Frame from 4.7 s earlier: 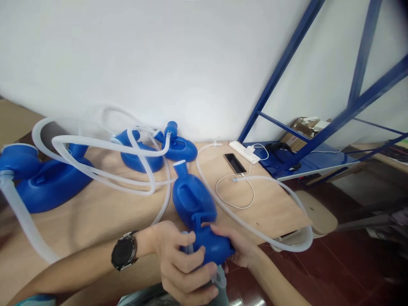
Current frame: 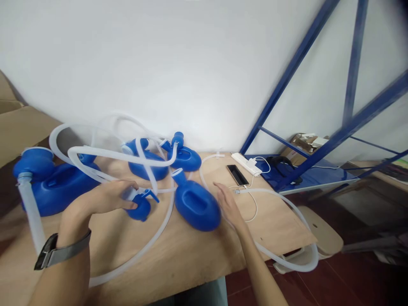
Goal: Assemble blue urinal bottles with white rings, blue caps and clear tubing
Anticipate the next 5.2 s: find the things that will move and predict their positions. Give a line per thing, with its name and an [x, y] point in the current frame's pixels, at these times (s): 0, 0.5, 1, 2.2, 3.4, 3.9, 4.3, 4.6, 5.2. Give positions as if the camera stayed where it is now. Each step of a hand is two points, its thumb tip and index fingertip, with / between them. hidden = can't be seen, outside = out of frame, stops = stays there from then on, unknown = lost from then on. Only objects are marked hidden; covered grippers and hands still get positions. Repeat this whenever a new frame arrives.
blue urinal bottle: [197, 205] [197, 205] [197, 205] [194, 207] [210, 220] [210, 221] [211, 221] [210, 220] [211, 217]
clear corrugated tube with white cap: [277, 258] [272, 257] [226, 196] [196, 197] [215, 218] [217, 218] [215, 218] [212, 221] [213, 227]
left hand: [139, 201]/[140, 189] [135, 201]/[128, 196] [155, 200]/[161, 190] [161, 180]/[154, 162] [169, 200]/[187, 197] [178, 198]/[190, 204] [182, 221]/[184, 228] [188, 225]/[186, 223] [187, 226]/[186, 227]
right hand: [217, 192]/[213, 184] [210, 192]/[211, 189] [222, 201]/[223, 195] [196, 196]/[195, 183] [214, 216]/[208, 200] stops

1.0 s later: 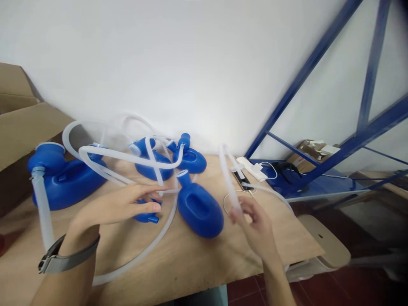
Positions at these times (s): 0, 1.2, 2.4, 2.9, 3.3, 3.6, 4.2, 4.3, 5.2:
blue urinal bottle: [200, 209] [198, 211] [214, 225] [215, 226] [215, 226] [214, 225] [216, 223] [215, 224] [215, 226]
clear corrugated tube with white cap: [235, 202] [204, 202] [222, 224] [224, 224] [220, 224] [218, 226] [217, 233] [217, 229] [225, 224]
left hand: [163, 202]/[169, 191] [169, 182]/[162, 163] [175, 202]/[193, 199] [184, 200]/[195, 207] [187, 224]/[189, 232] [193, 229]/[191, 226] [192, 230]/[191, 230] [191, 226]/[191, 228] [195, 210]/[189, 205]
right hand: [230, 207]/[230, 201] [201, 199]/[201, 186] [220, 221]/[213, 205] stops

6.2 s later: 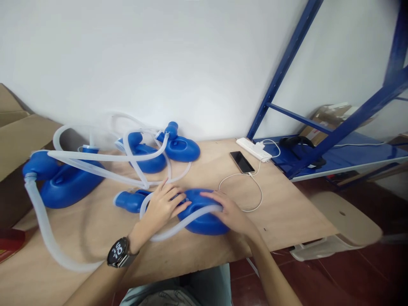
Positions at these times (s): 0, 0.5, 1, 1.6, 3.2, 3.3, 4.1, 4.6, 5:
blue funnel cup with handle and white lid: [131, 201] [131, 201] [131, 201] [131, 201] [130, 205] [134, 204] [164, 221] [172, 216] [183, 220]
blue urinal bottle: [204, 212] [203, 211] [203, 211] [201, 211] [185, 208] stops
clear corrugated tube with white cap: [207, 209] [206, 209] [206, 210] [205, 207] hidden [284, 131] [231, 158] [231, 147] [234, 130]
left hand: [188, 199]/[186, 197] [185, 202]/[187, 200] [186, 198]/[184, 200] [185, 196]/[185, 194] [137, 203]/[136, 189] [132, 209]/[133, 193] [152, 234]/[167, 211] [165, 230]/[177, 206] [172, 239]/[191, 198]

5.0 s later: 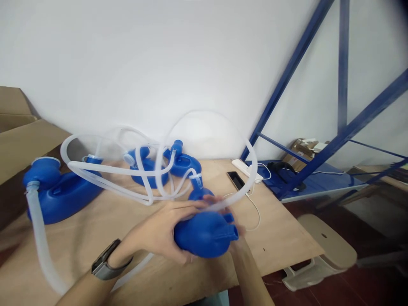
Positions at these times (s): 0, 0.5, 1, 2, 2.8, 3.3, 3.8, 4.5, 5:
blue funnel cup with handle and white lid: [205, 235] [166, 203] [169, 186] [196, 214] [198, 235] [201, 244] [202, 237] [191, 204] [198, 205]
clear corrugated tube with white cap: [237, 154] [244, 131] [222, 130] [235, 97] [197, 71] [210, 76] [147, 93] [244, 303] [330, 267]
left hand: [192, 255]/[209, 214] [157, 213]/[170, 192] [164, 194]/[172, 172] [176, 213]/[191, 201] [188, 251]/[196, 222] [200, 229]/[210, 259] [203, 250]/[203, 223] [186, 209]/[190, 187] [183, 210]/[200, 208]

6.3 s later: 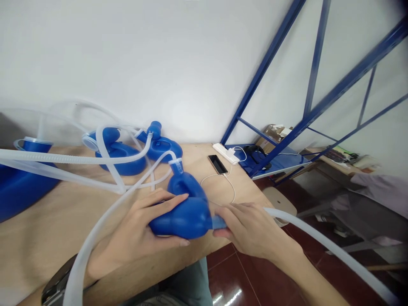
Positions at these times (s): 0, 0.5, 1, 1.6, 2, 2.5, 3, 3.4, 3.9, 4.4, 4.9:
blue funnel cup with handle and white lid: [183, 218] [181, 203] [180, 207] [176, 194] [178, 200] [178, 208] [178, 211] [179, 209] [178, 204] [180, 207] [181, 209]
clear corrugated tube with white cap: [319, 236] [317, 248] [328, 241] [311, 184] [278, 243] [240, 97] [232, 107] [205, 97] [233, 114] [207, 107] [193, 106]
left hand: [187, 237]/[187, 196] [174, 215]/[186, 198] [182, 225]/[186, 190] [183, 209]/[177, 176] [184, 214]/[180, 182] [179, 200]/[178, 192] [180, 193]/[179, 191] [181, 190]/[184, 195] [179, 193]/[179, 190] [183, 190]/[180, 190] [179, 190]/[183, 202]
right hand: [211, 234]/[216, 220] [212, 218]/[217, 222] [211, 215]/[215, 221] [236, 220]/[220, 213] [231, 192]/[222, 184] [219, 192]/[216, 181] [220, 191]/[216, 186] [215, 187]/[209, 187] [207, 192]/[203, 195] [207, 190]/[203, 185] [208, 188]/[205, 178]

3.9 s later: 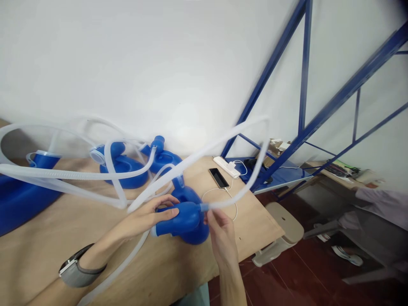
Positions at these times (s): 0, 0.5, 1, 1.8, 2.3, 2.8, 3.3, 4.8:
blue funnel cup with handle and white lid: [179, 219] [181, 223] [182, 225] [184, 216] [189, 213] [193, 204] [217, 208] hidden
blue urinal bottle: [190, 208] [190, 208] [190, 208] [190, 208] [190, 208] [189, 228] [201, 234] hidden
clear corrugated tube with white cap: [233, 132] [208, 125] [195, 125] [233, 113] [236, 145] [204, 177] [267, 189] hidden
left hand: [181, 208]/[181, 205] [185, 205]/[181, 205] [181, 204]/[184, 218] [183, 207]/[182, 202] [185, 226]/[185, 201] [187, 217]/[187, 195] [160, 278]/[177, 216] [112, 221]/[120, 183]
right hand: [208, 208]/[205, 211] [209, 206]/[205, 200] [210, 204]/[207, 193] [210, 204]/[214, 189] [213, 202]/[219, 191] [192, 222]/[197, 209] [214, 218]/[214, 214] unknown

